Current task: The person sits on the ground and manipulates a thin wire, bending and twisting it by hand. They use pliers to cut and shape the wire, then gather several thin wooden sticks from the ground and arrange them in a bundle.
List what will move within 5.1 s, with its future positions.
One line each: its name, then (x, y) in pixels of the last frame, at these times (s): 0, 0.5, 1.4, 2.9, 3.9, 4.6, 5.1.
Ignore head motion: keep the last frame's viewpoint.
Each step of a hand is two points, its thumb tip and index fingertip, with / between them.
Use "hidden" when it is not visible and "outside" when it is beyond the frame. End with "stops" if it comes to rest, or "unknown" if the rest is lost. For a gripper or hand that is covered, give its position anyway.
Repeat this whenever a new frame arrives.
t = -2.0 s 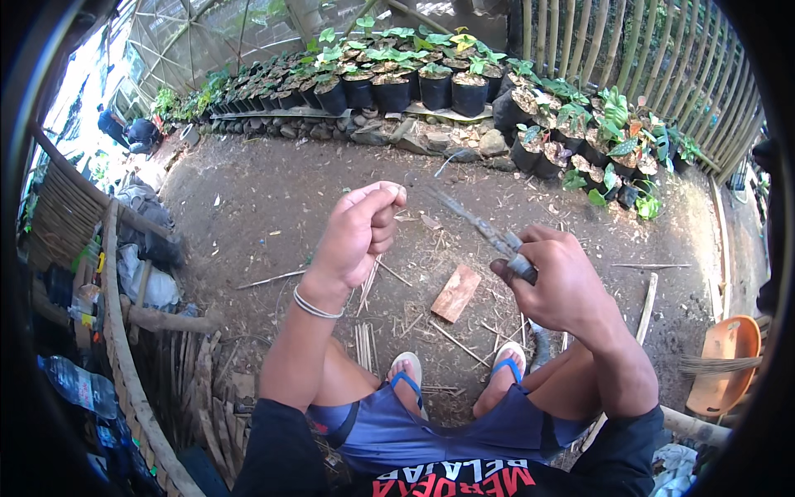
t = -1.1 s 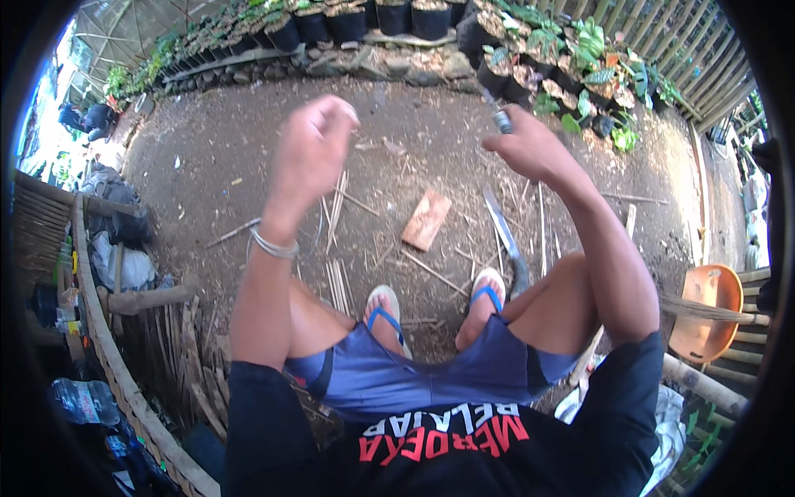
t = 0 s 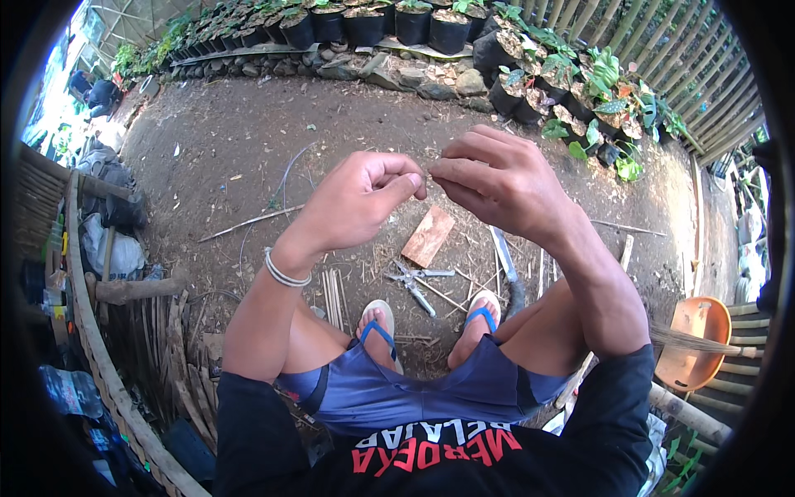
thin wire loop: (427, 174) (442, 171) (473, 163) (462, 118) (432, 160) (444, 134) (448, 148)
left hand: (420, 178)/(423, 191) (432, 172)/(437, 193) (420, 158)/(429, 175) (419, 148)/(433, 159) (388, 127)/(362, 107) (402, 142)/(417, 134) (413, 156)/(423, 154)
right hand: (448, 187)/(439, 169) (458, 179)/(458, 167) (473, 174)/(467, 143) (520, 137)/(533, 95) (473, 178)/(459, 170) (496, 157)/(471, 154) (487, 158)/(474, 147)

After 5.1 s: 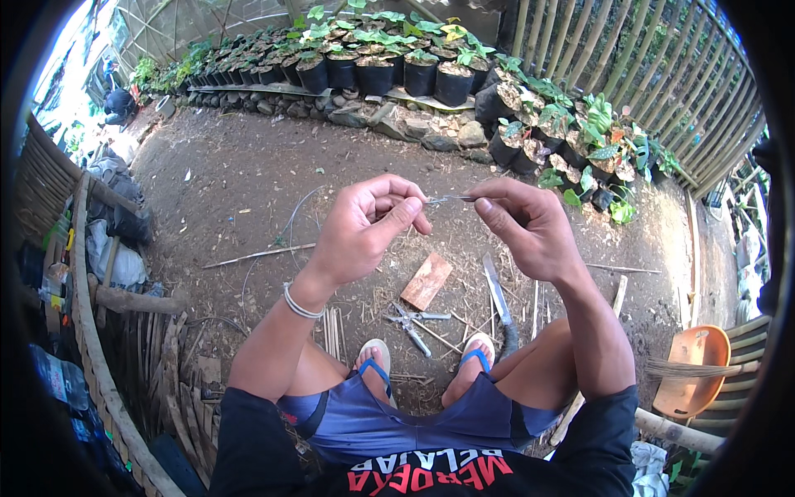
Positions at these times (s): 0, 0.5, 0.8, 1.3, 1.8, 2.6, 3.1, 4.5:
thin wire loop: (445, 199) (447, 211) (446, 219) (448, 221) (449, 223) (448, 208) (439, 199) (445, 224)
left hand: (415, 204)/(424, 203) (426, 211)/(434, 210) (431, 218)/(439, 220) (429, 214)/(436, 216) (439, 226)/(438, 217) (447, 222)/(439, 217) (450, 214)/(450, 213) (438, 238)/(435, 261)
right hand: (477, 207)/(467, 197) (472, 216)/(462, 209) (462, 225)/(455, 216) (465, 226)/(462, 222) (463, 229)/(461, 226) (467, 214)/(466, 213) (470, 210)/(466, 211) (459, 256)/(443, 247)

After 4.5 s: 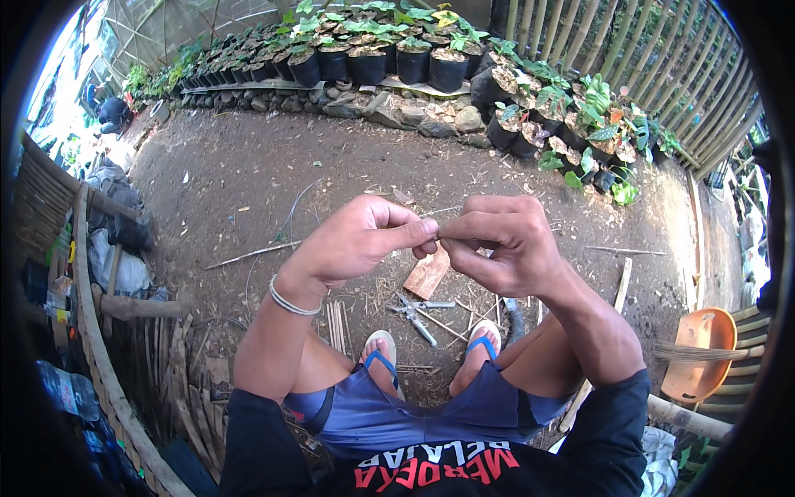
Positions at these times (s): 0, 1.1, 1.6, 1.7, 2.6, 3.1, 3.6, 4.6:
thin wire loop: (441, 211) (450, 180) (456, 186) (457, 188) (456, 182) (450, 192) (447, 173) (447, 184)
left hand: (434, 226)/(433, 250) (444, 228)/(445, 213) (450, 225)/(452, 206) (448, 224)/(453, 205) (445, 217)/(440, 210) (435, 235)/(434, 233) (444, 249)/(439, 231) (435, 244)/(436, 230)
right hand: (457, 244)/(440, 236) (464, 231)/(461, 224) (467, 223)/(463, 221) (466, 222)/(461, 219) (467, 231)/(466, 225) (455, 243)/(449, 235) (466, 247)/(469, 248) (465, 240)/(469, 249)

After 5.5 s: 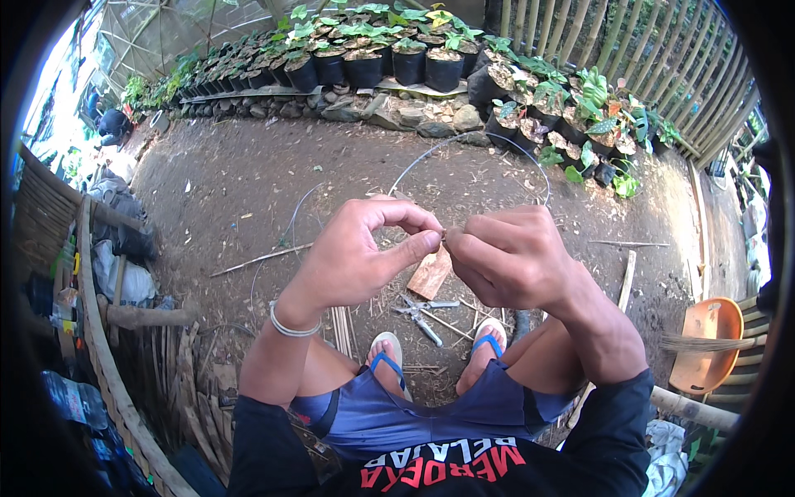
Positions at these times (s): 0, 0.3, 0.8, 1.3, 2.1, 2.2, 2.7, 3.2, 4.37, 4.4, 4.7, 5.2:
thin wire loop: (470, 168) (469, 172) (451, 163) (448, 164) (454, 225) (452, 226) (446, 227) (447, 203) (451, 145) (453, 144) (427, 138) (423, 204)
left hand: (440, 241)/(437, 232) (438, 241)/(438, 237) (451, 235)/(443, 221) (447, 225)/(447, 217) (445, 233)/(445, 216) (445, 233)/(443, 216) (433, 227)/(438, 216) (430, 220)/(431, 213) (440, 226)/(438, 216) (440, 225)/(438, 215) (426, 194)/(417, 186) (426, 181)/(410, 156)
right hand: (460, 258)/(472, 254) (458, 255)/(469, 254) (464, 239)/(475, 241) (464, 231)/(474, 239) (463, 223)/(467, 238) (463, 222)/(464, 235) (457, 218)/(452, 229) (464, 219)/(461, 224) (461, 233)/(462, 222) (459, 231)/(462, 219) (469, 179)/(477, 179) (456, 216)/(449, 220)

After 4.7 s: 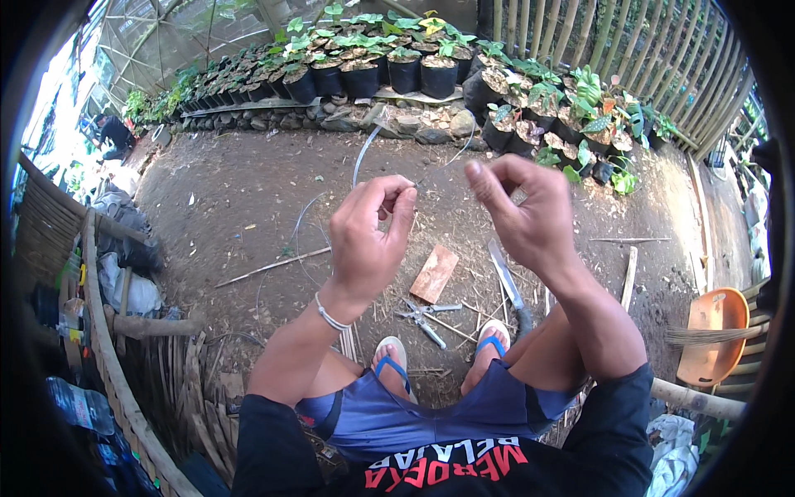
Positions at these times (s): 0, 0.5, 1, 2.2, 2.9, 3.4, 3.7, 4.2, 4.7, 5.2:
gray-handled pliers: (419, 313) (419, 313) (419, 313) (419, 313) (454, 277) (406, 175) (431, 210) (439, 203) stops
thin wire loop: (416, 143) (416, 206) (438, 209) (364, 136) (382, 148) (358, 165) (353, 232) (311, 241) (312, 226) (307, 215)
left hand: (417, 197)/(409, 189) (416, 183)/(401, 161) (427, 203)/(428, 206) (310, 153)/(323, 155) (316, 151)/(326, 152) (311, 159)/(320, 158) (327, 176)/(331, 180) (340, 174)/(356, 167) (349, 175)/(366, 174) (357, 174)/(370, 181)
right hand: (458, 180)/(466, 180) (448, 216)/(441, 221) (450, 204)/(441, 185) (439, 349)/(446, 319) (465, 282)/(473, 281) (479, 266)/(450, 233) (480, 289)/(454, 283) (498, 236)/(494, 211) (507, 228)/(504, 211) (504, 233)/(503, 221)

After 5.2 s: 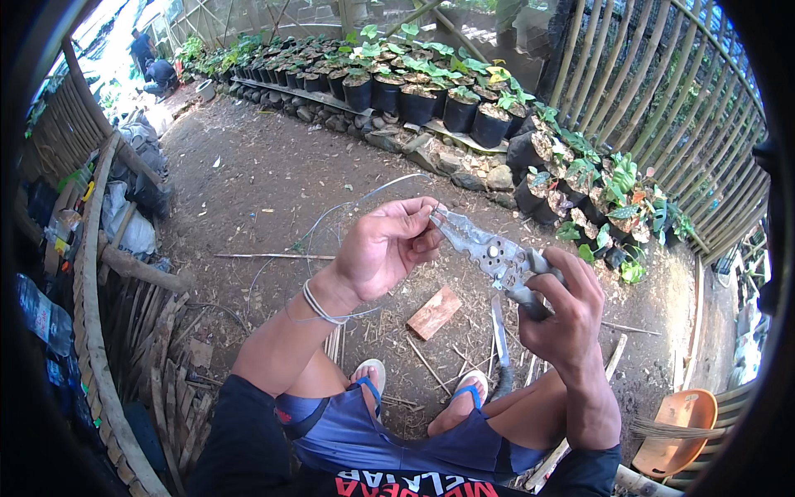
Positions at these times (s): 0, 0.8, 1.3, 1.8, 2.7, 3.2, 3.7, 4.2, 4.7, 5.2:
gray-handled pliers: (501, 258) (503, 263) (501, 268) (500, 268) (497, 272) (499, 274) (500, 277) (509, 264) (492, 275) (495, 275)
thin wire loop: (366, 230) (368, 229) (435, 238) (459, 236) (503, 222) (509, 222) (511, 220) (511, 216) (503, 217) (504, 219)
left hand: (426, 207)/(436, 218) (424, 211)/(440, 213) (429, 213)/(437, 197) (435, 205)/(442, 201) (437, 206)/(440, 199) (439, 209)/(444, 201) (437, 205)/(445, 203) (430, 198)/(437, 193) stops
right hand: (531, 296)/(536, 286) (531, 301)/(537, 291) (524, 312)/(529, 301) (518, 313)/(517, 295) (514, 320)/(508, 303) (519, 322)/(518, 314) (519, 326)/(515, 316) (522, 315)/(515, 298) (504, 327)/(502, 320) (504, 326)/(505, 320)

